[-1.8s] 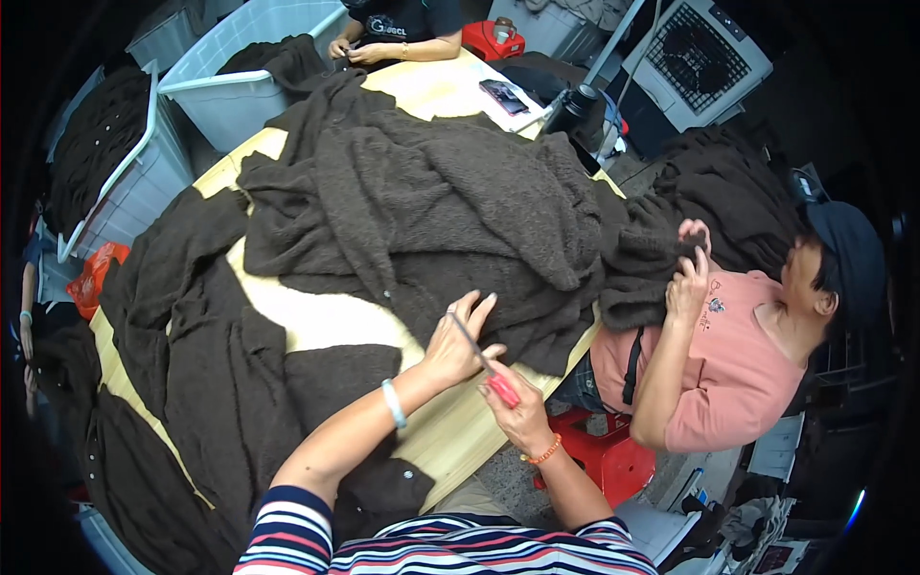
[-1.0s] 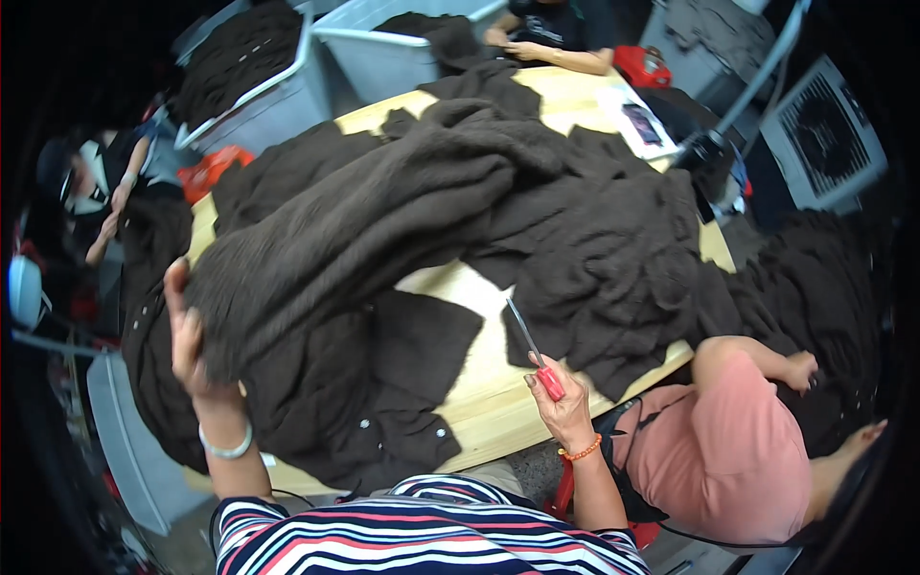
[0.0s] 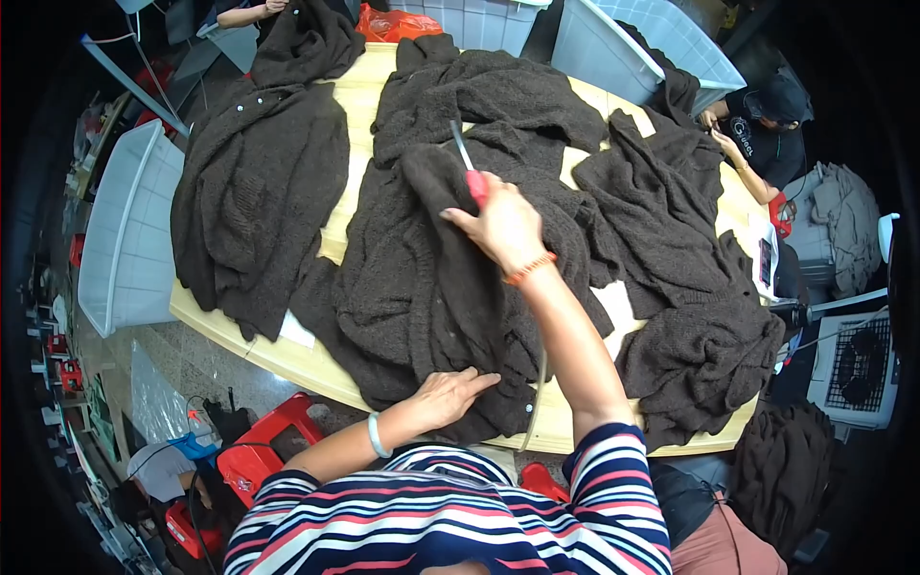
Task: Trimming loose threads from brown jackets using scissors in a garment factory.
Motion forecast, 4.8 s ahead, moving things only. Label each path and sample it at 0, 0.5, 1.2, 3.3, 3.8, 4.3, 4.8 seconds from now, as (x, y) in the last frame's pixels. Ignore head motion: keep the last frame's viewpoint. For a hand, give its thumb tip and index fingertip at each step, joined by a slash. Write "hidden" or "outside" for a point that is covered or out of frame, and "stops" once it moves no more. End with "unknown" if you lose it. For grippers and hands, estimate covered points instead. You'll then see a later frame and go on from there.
red-handled tool with long metal tip: (474, 181) (650, 79) (644, 340) (531, 319) (548, 315) (570, 338) (543, 381)
brown knit buttoned jacket: (446, 266) (492, 223) (514, 267) (518, 248) (524, 251) (520, 261) (509, 260)
left hand: (476, 395)/(495, 375) (436, 330)/(457, 302) (462, 283)/(455, 270) (476, 216)/(479, 217) (491, 229)/(491, 231) (508, 240)/(488, 247) (484, 281)/(472, 287)
right hand: (451, 216)/(492, 180) (610, 95)/(618, 74) (635, 345)/(647, 330) (525, 328)/(532, 311) (543, 326)/(550, 314) (560, 350)/(567, 334) (540, 390)/(543, 369)

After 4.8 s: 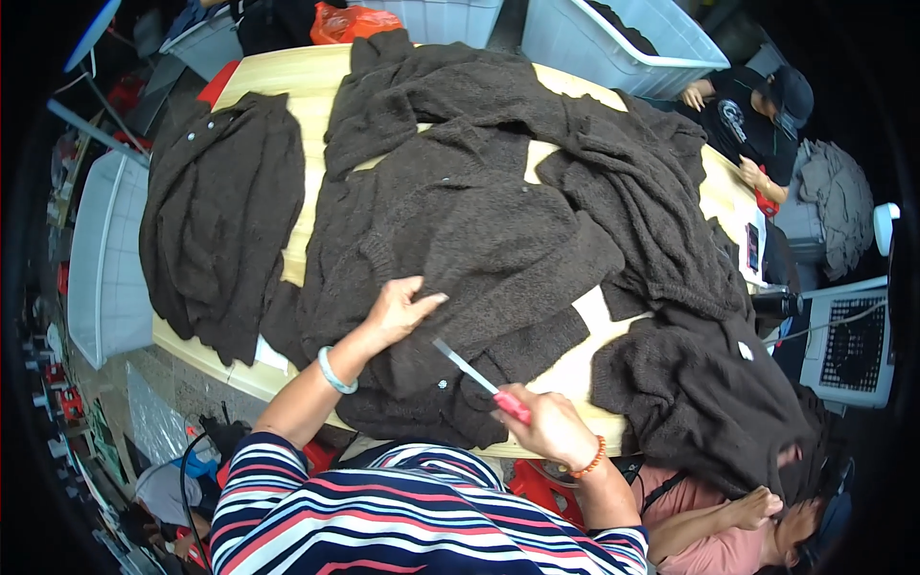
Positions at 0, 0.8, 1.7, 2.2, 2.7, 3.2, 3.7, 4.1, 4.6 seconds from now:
red-handled tool with long metal tip: (506, 401) (563, 378) (526, 404) (504, 387) (499, 389) (471, 394) (483, 382) (518, 356) (510, 359)
brown knit buttoned jacket: (467, 273) (470, 296) (501, 315) (490, 309) (482, 310) (482, 311) (484, 305) (488, 304) (482, 298)
left hand: (442, 297)/(431, 304) (379, 236)/(369, 234) (479, 307)/(498, 284) (440, 294)/(453, 276) (422, 302)/(425, 287) (403, 305)/(403, 296) (441, 285)/(440, 277) (472, 260)/(473, 249) (464, 223)/(453, 206)
right hand: (503, 411)/(506, 389) (552, 386)/(557, 368) (522, 413)/(530, 395) (497, 405)/(504, 388) (497, 398)/(503, 380) (473, 405)/(478, 392) (490, 391)/(497, 381) (514, 365)/(522, 351) (510, 364)/(516, 352)

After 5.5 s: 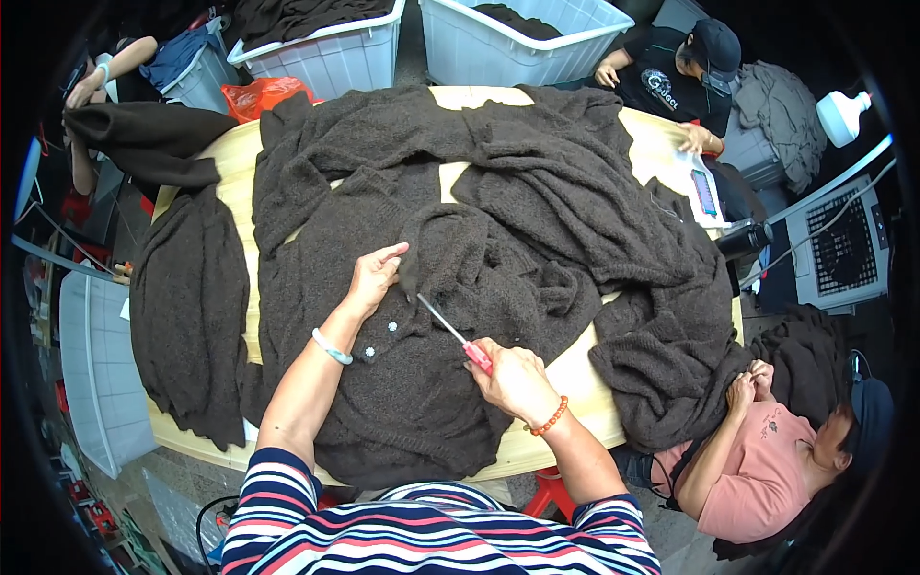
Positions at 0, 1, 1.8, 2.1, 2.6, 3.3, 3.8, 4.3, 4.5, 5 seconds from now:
red-handled tool with long metal tip: (473, 352) (478, 380) (500, 427) (495, 432) (507, 419) hidden hidden (679, 368) (682, 369) (646, 356)
brown knit buttoned jacket: (446, 323) (460, 328) (447, 336) (417, 331) (448, 317) (477, 388) (699, 344) (666, 338) stops
brown knit buttoned jacket: (561, 187) (561, 187) (561, 187) (561, 187) (561, 187) (561, 187) (561, 187) (571, 203) (565, 206) (483, 225)
left hand: (403, 262)/(409, 247) (425, 298)/(426, 280) (388, 361)/(390, 352) (370, 336)/(356, 311) (409, 362)/(409, 344) (430, 541)/(455, 542) (643, 432)/(671, 415) (582, 258)/(611, 231) (561, 237)/(571, 229) (410, 266)/(433, 246)
right hand: (474, 362)/(480, 347) (483, 390)/(493, 382) (493, 439)/(496, 422) (489, 441)/(491, 424) (502, 431)/(502, 415) (473, 419)/(479, 382) (724, 379)/(750, 358) (672, 372)/(684, 356) (674, 372)/(685, 356) (639, 362)/(648, 343)

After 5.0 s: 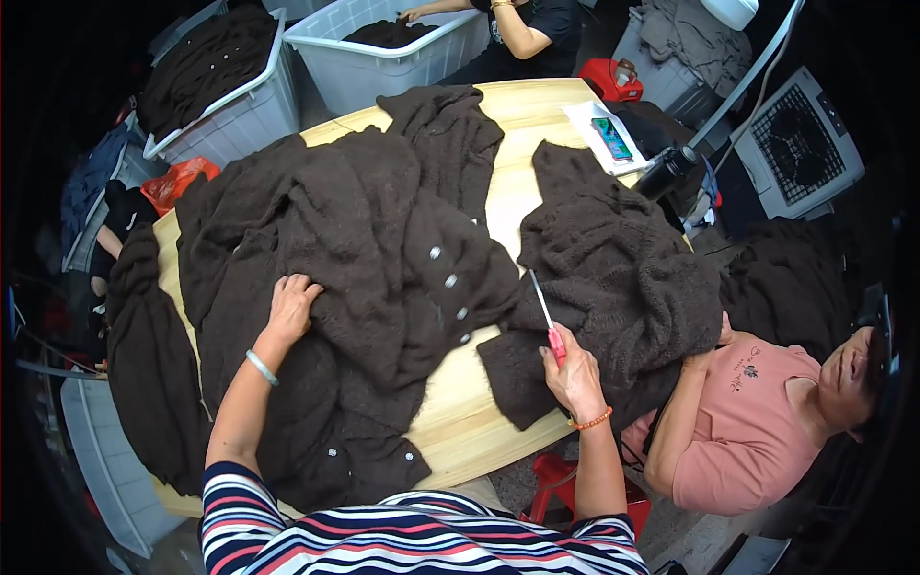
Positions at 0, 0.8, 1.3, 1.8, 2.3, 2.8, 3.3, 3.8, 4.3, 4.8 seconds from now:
red-handled tool with long metal tip: (555, 339) (494, 256) (430, 323) (365, 397) (522, 378) (446, 432) (405, 465) (418, 476) (406, 483) (399, 485)
brown knit buttoned jacket: (374, 252) (400, 241) (352, 272) (298, 291) (304, 317) (289, 329) (286, 337) (286, 349) (295, 338) (287, 351)
left hand: (307, 311)/(320, 287) (385, 286)/(341, 267) (320, 272)/(310, 259) (248, 342)/(228, 307) (265, 339)/(246, 295) (346, 390)/(347, 357) (344, 414)/(350, 384) (349, 420)/(349, 392) (345, 412)/(349, 390) (333, 426)/(324, 393)
right hand: (547, 349)/(555, 324) (484, 257)/(485, 241) (380, 288)/(370, 278) (314, 372)/(314, 373) (500, 389)/(509, 373) (439, 439)/(443, 408) (405, 473)/(411, 452) (416, 486)/(417, 462) (401, 497)/(407, 481) (399, 496)/(399, 478)

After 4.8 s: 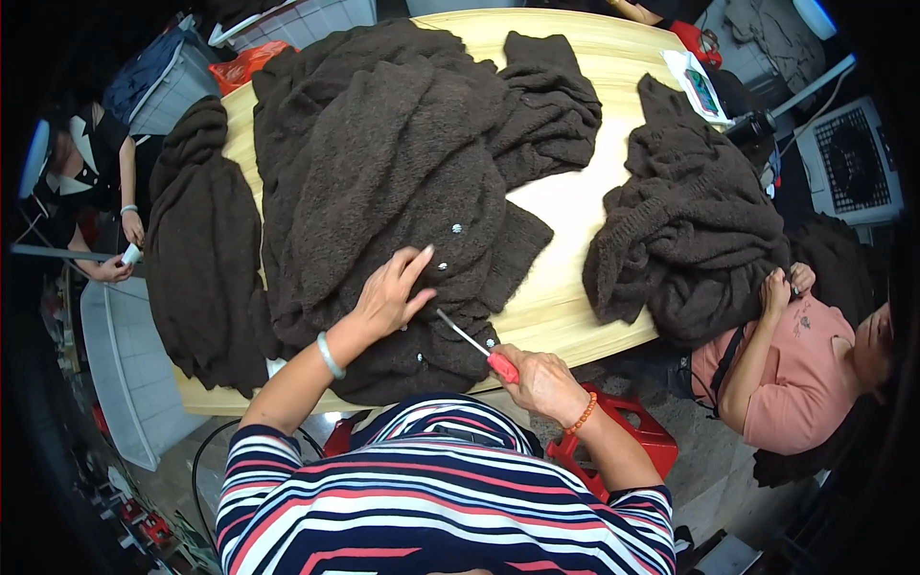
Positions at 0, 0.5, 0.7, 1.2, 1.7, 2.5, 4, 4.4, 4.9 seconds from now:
red-handled tool with long metal tip: (499, 364) (497, 367) (490, 378) (483, 377) (558, 269) (566, 270) (537, 252) (489, 295) (478, 273)
brown knit buttoned jacket: (395, 201) (389, 198) (386, 201) (373, 202) (307, 138) (376, 189) (412, 191) (416, 180) (417, 182)
left hand: (428, 293)/(431, 250) (453, 251)/(451, 245) (445, 262)/(446, 253) (396, 308)/(406, 289) (190, 181)/(184, 153) (458, 362)/(481, 337) (392, 211)/(356, 185) (391, 225)/(388, 223) (387, 191)/(387, 190)
right hand: (499, 375)/(498, 356) (503, 371)/(508, 359) (494, 385)/(497, 369) (491, 386)/(483, 368) (541, 277)/(544, 255) (552, 278)/(551, 263) (525, 261)/(528, 236) (479, 318)/(481, 297) (476, 287)/(481, 266)

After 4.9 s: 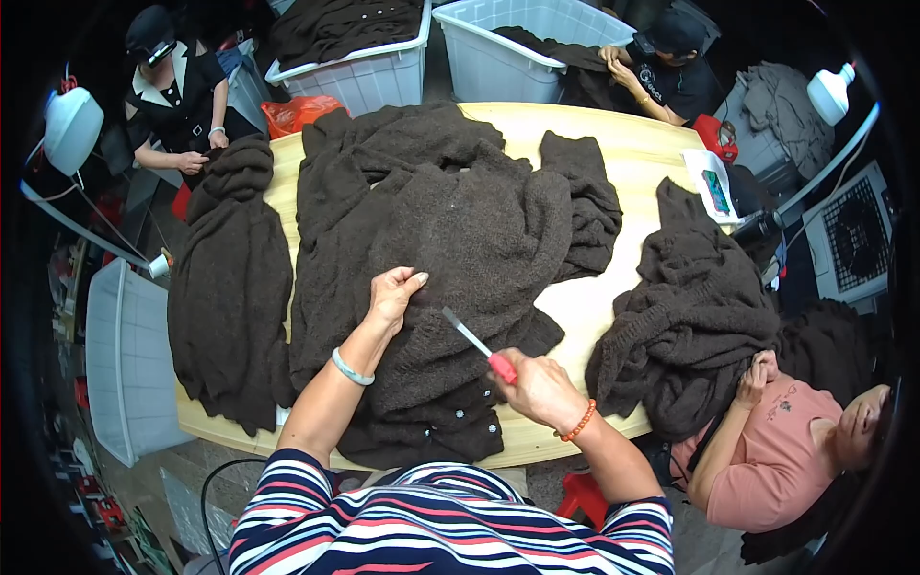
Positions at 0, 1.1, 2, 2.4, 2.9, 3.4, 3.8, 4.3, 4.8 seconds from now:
red-handled tool with long metal tip: (499, 365) (522, 318) (523, 319) (474, 378) (579, 368) (491, 402) (475, 421) stops
brown knit buttoned jacket: (453, 273) (471, 262) (460, 260) stops
left hand: (425, 277)/(424, 276) (458, 216)/(457, 217) (454, 246)/(448, 250) (412, 281)/(409, 286) (420, 291)/(414, 284) stops
right hand: (496, 377)/(502, 359) (512, 327)/(519, 308) (514, 329)/(518, 316) (476, 396)/(476, 380) (573, 372)/(582, 367) (496, 413)/(499, 388) (484, 433)/(482, 411) (476, 435)/(475, 416) (476, 434)/(475, 416)

